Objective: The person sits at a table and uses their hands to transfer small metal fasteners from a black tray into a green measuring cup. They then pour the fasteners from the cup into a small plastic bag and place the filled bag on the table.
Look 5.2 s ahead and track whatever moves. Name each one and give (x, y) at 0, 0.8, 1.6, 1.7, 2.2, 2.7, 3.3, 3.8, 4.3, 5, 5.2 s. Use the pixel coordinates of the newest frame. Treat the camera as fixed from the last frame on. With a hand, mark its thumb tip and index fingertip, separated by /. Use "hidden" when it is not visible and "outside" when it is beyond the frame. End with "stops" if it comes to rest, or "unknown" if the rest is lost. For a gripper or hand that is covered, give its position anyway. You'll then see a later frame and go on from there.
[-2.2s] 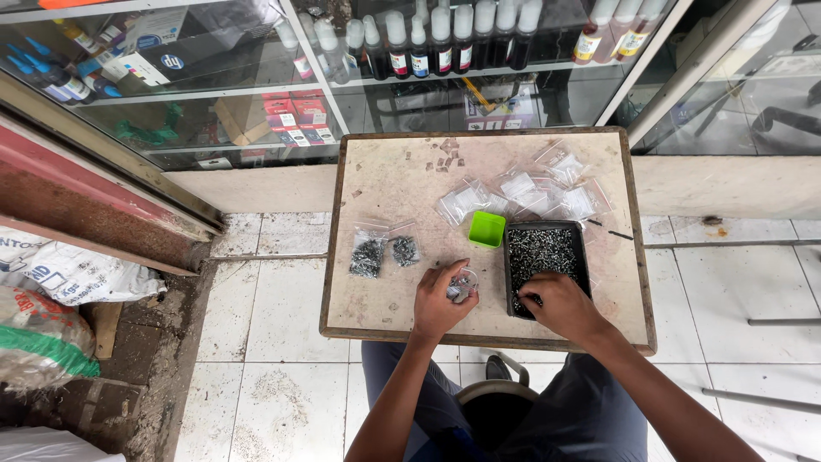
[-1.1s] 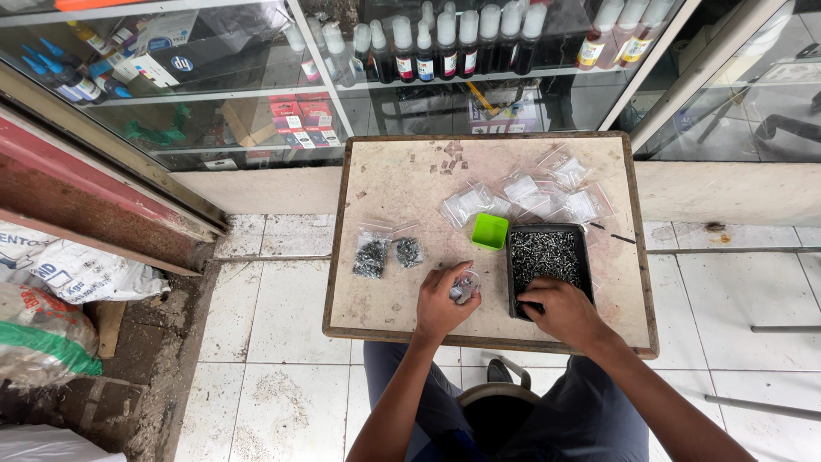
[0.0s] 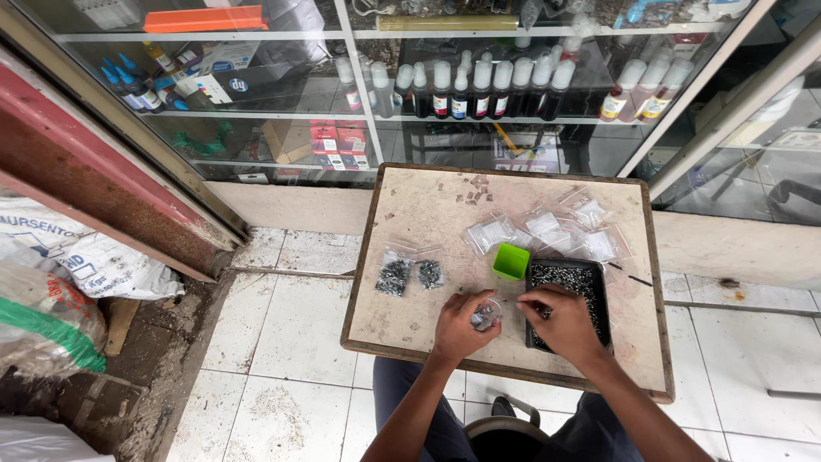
left hand: (494, 319)/(496, 291) (494, 319)/(497, 289) (497, 317)/(502, 291) (497, 316)/(502, 290) (496, 316)/(507, 292) (495, 322)/(497, 289) (501, 318)/(499, 285) (501, 319)/(506, 287) (501, 319)/(506, 289) (463, 290)/(468, 277) (464, 296)/(468, 280)
right hand: (523, 304)/(519, 300) (542, 311)/(531, 296) (545, 328)/(541, 323) (543, 325)/(539, 321) (549, 328)/(547, 321) (511, 305)/(505, 296) (529, 307)/(515, 293) (548, 332)/(548, 329) (544, 328)/(545, 328) (545, 322)/(543, 319) (522, 330)/(520, 327)

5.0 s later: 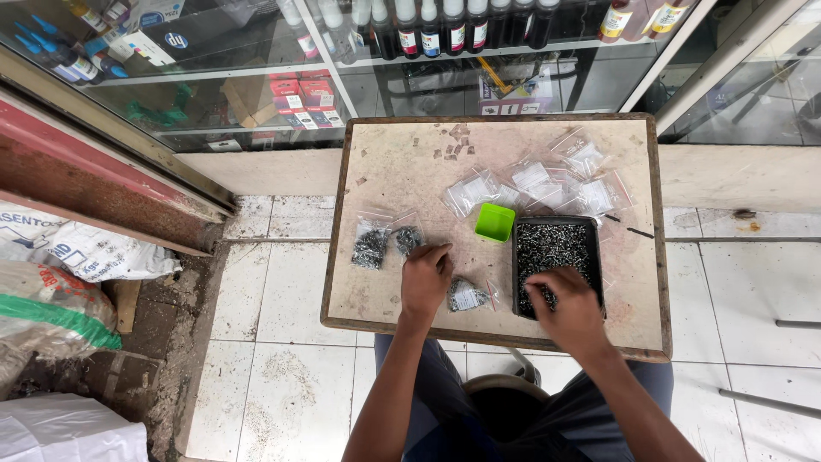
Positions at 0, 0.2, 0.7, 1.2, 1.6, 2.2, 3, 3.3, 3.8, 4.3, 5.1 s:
small clear zip bag of metal fasteners: (467, 298) (467, 298) (500, 283) (481, 296) (486, 294) (471, 291) (472, 291) (472, 288) (476, 286) (484, 277) (490, 291)
left hand: (444, 256)/(448, 241) (446, 261)/(450, 244) (521, 284)/(520, 244) (499, 318)/(491, 255) (488, 297)/(488, 278) (484, 292)/(475, 279) (482, 290)/(474, 279) (483, 288)/(475, 276) (486, 293)/(477, 276) (494, 286)/(485, 265) (499, 289)/(488, 280)
right hand: (530, 287)/(527, 284) (505, 296)/(503, 293) (524, 279)/(517, 275) (519, 283)/(517, 272) (503, 292)/(499, 279) (537, 284)/(532, 278) (559, 269)/(553, 263) (541, 234)/(535, 231) (536, 248)/(538, 246) (534, 296)/(537, 281) (508, 282)/(504, 276)

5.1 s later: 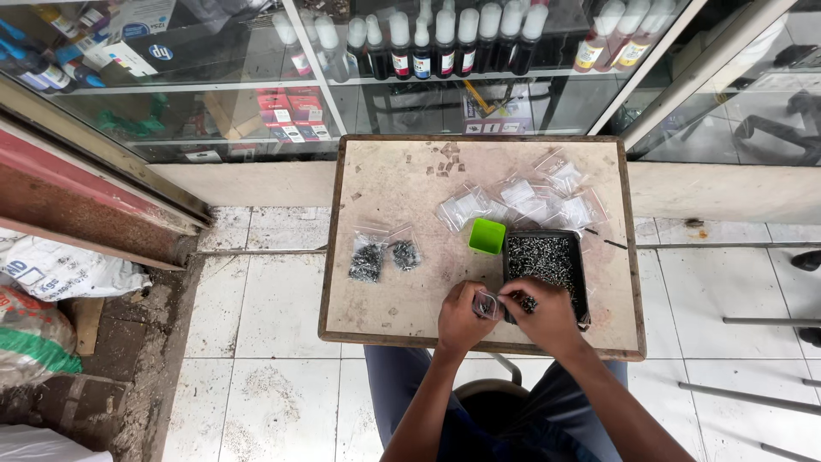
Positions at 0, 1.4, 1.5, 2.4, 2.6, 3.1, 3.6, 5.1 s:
right hand: (504, 295)/(501, 291) (507, 298)/(501, 292) (495, 311)/(486, 298) (534, 288)/(529, 285) (512, 302)/(509, 298) (551, 298)/(544, 294) (545, 301)/(542, 297) (535, 281)/(532, 279)

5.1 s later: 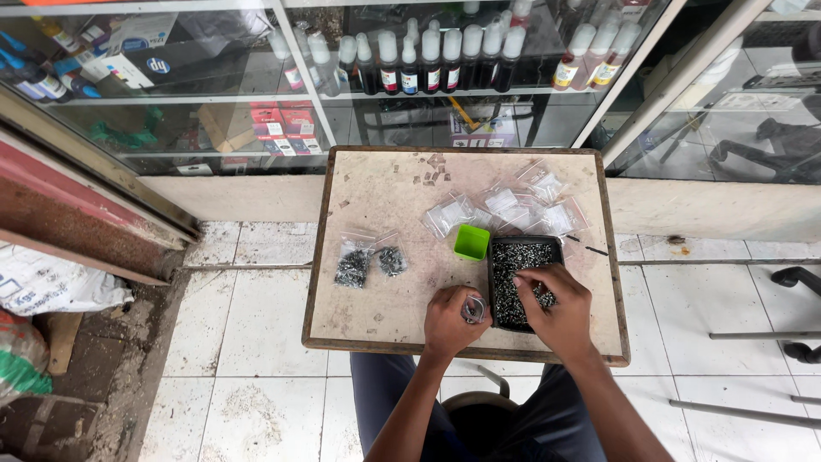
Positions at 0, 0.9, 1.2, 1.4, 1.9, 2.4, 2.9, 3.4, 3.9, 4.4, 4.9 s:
small clear zip bag of metal fasteners: (473, 309) (439, 297) (426, 289) (423, 292) (441, 284) (434, 295) stops
left hand: (487, 307)/(478, 300) (437, 286)/(445, 258) (414, 278)/(442, 245) (409, 275)/(439, 249) (451, 291)/(432, 258) (440, 301)/(426, 256) (435, 279)/(436, 281) (423, 278)/(425, 277) (436, 279)/(436, 277) (439, 277)/(433, 281) (418, 274)/(412, 279)
right hand: (517, 277)/(514, 275) (528, 294)/(525, 290) (529, 294)/(525, 292) (529, 294)/(526, 294) (530, 290)/(526, 281) (445, 278)/(443, 271) (454, 283)/(449, 279) (457, 277)/(451, 271) (453, 276)/(450, 276) stops

